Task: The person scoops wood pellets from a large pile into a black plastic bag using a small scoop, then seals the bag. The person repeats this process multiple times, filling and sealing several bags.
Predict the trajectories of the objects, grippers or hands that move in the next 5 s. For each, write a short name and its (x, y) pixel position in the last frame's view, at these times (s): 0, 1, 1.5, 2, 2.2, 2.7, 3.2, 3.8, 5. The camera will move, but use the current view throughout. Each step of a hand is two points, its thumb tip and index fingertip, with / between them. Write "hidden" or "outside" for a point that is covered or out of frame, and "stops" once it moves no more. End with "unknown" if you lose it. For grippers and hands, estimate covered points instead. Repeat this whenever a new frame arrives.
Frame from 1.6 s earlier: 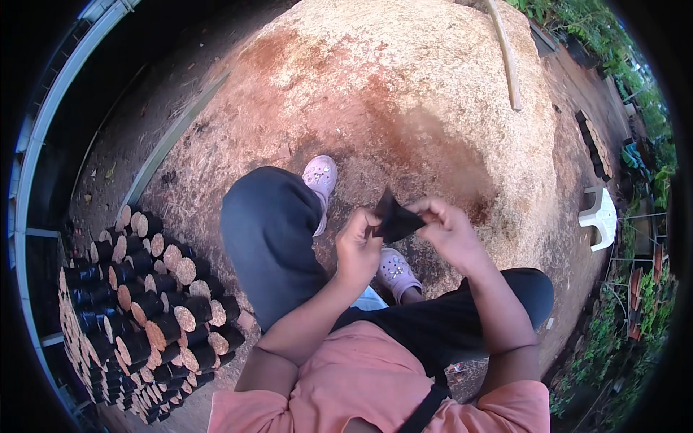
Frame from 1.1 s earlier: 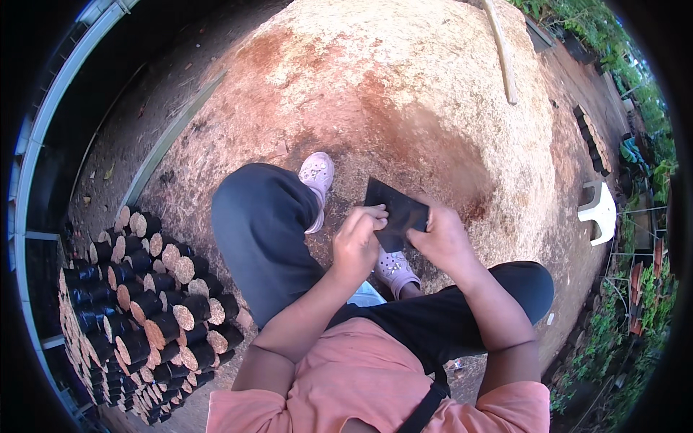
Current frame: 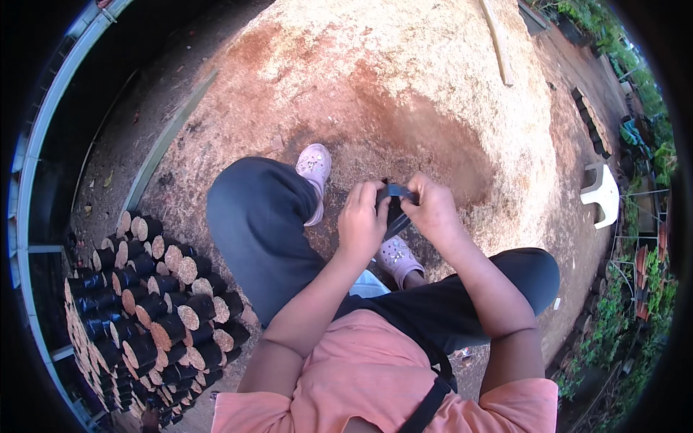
small black plastic bag: (395, 208) (382, 206) (392, 209) (388, 196) (400, 207) (402, 217) (406, 216) (419, 215) (415, 214)
left hand: (382, 200)/(378, 188) (371, 207)/(369, 197) (381, 203)/(378, 184) (378, 189)/(374, 190) (391, 197)/(385, 200) (392, 207)/(390, 207) (398, 207)/(393, 207) (410, 208)/(408, 209) (404, 205)/(403, 205)
right hand: (404, 199)/(413, 192) (394, 198)/(392, 188) (413, 203)/(412, 199) (523, 166)/(517, 130) (475, 218)/(476, 199) (439, 205)/(439, 189) (444, 218)/(445, 205) (444, 217)/(449, 207) (437, 227)/(450, 206)

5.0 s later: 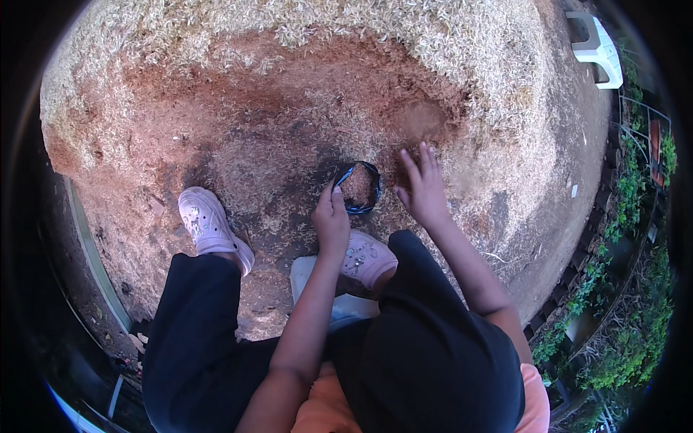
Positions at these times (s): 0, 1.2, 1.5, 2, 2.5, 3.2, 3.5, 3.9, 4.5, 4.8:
small black plastic bag: (357, 188) (353, 187) (363, 181) (361, 182) (369, 191) stops
left hand: (335, 189)/(335, 182) (337, 193)/(336, 178) (343, 194)/(342, 181) (342, 195)/(342, 190) (346, 198)/(346, 190) (353, 198)/(347, 185) stops
right hand: (396, 186)/(404, 150) (346, 175)/(344, 186) (340, 182)/(366, 184) (345, 190)/(356, 191) (396, 203)/(398, 171) (393, 163)/(391, 143) (391, 160)/(390, 149) (365, 193)/(364, 179) (387, 171)/(379, 158) (391, 183)/(399, 171)

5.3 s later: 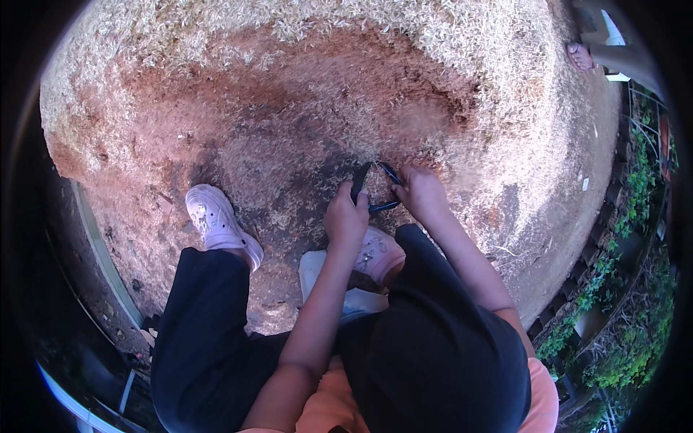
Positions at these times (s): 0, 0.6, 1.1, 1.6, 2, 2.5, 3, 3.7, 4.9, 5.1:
small black plastic bag: (377, 187) (374, 190) (374, 186) (369, 193) (371, 189) (372, 189) (365, 192) (356, 191) stops
left hand: (361, 191)/(351, 185) (353, 186)/(347, 188) (352, 188)/(349, 180) (357, 184)/(350, 184) (353, 186)/(348, 180) (351, 188)/(347, 181) (339, 196)/(336, 190) (328, 191)/(327, 185) (337, 192)/(332, 187) (339, 190)/(330, 183)
right hand: (393, 185)/(404, 178) (394, 190)/(404, 186) (400, 185)/(400, 179) (378, 184)/(380, 173) (381, 179)/(383, 171) (382, 178)/(386, 172) (404, 209)/(439, 192) (386, 196)/(384, 167) (388, 150)/(395, 119) (386, 156)/(398, 123)

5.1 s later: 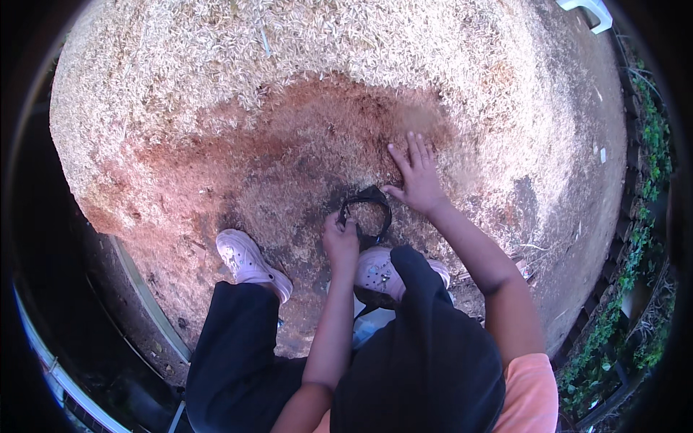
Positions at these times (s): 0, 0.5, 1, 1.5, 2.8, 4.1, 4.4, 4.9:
small black plastic bag: (366, 215) (373, 212) (370, 218) (370, 216) (370, 210) (353, 207) (352, 204) (354, 200)
left hand: (350, 219)/(342, 213) (352, 212)/(349, 206) (350, 218)/(347, 208) (350, 218)/(348, 206) (349, 218)/(348, 210) (342, 223)/(335, 213) (337, 213)/(327, 200) (339, 211)/(321, 196)
right hand: (386, 179)/(390, 145) (380, 165)/(380, 143) (356, 218)/(355, 200) (372, 201)/(385, 177) (388, 203)/(387, 192) (362, 178)/(342, 152) (373, 172)/(364, 159) (364, 171)/(358, 165)

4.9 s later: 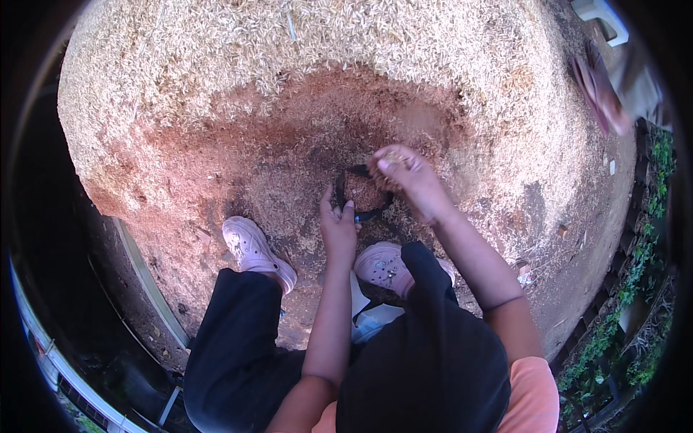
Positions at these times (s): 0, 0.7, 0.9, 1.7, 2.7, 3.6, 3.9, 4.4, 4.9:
small black plastic bag: (365, 194) (364, 193) (359, 196) (351, 199) (352, 197) (355, 196) stops
left hand: (349, 203)/(332, 188) (345, 203)/(336, 182) (341, 206)/(332, 184) (334, 214)/(332, 204) (340, 208)/(336, 201) (343, 209)/(340, 201) (342, 208)/(339, 200) (345, 208)/(336, 196) (349, 211)/(336, 195)
right hand: (378, 165)/(373, 159) (379, 192)/(385, 162) (369, 197)/(367, 168) (394, 187)/(420, 151) (399, 163)/(401, 141) (398, 159)/(418, 127) (412, 149)/(430, 121) (392, 154)/(396, 133) (379, 153)/(372, 131)

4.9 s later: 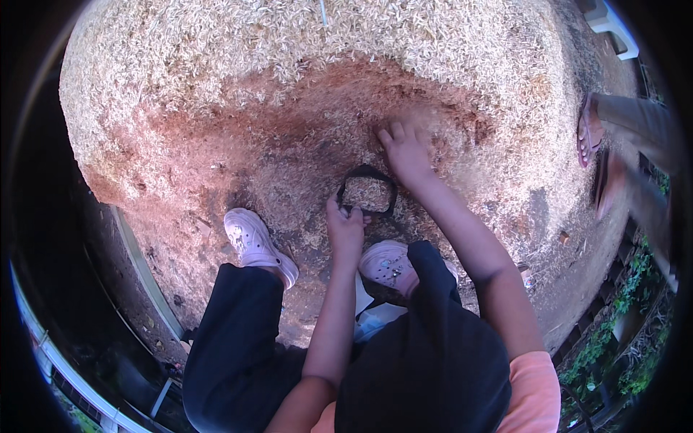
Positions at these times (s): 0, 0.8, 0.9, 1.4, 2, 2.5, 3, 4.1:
right hand: (389, 150)/(383, 127) (362, 193)/(360, 176) (373, 183)/(374, 164) (374, 190)/(374, 169) (397, 177)/(401, 156) (411, 165)/(394, 143) (375, 213)/(363, 182) (387, 200)/(384, 177)

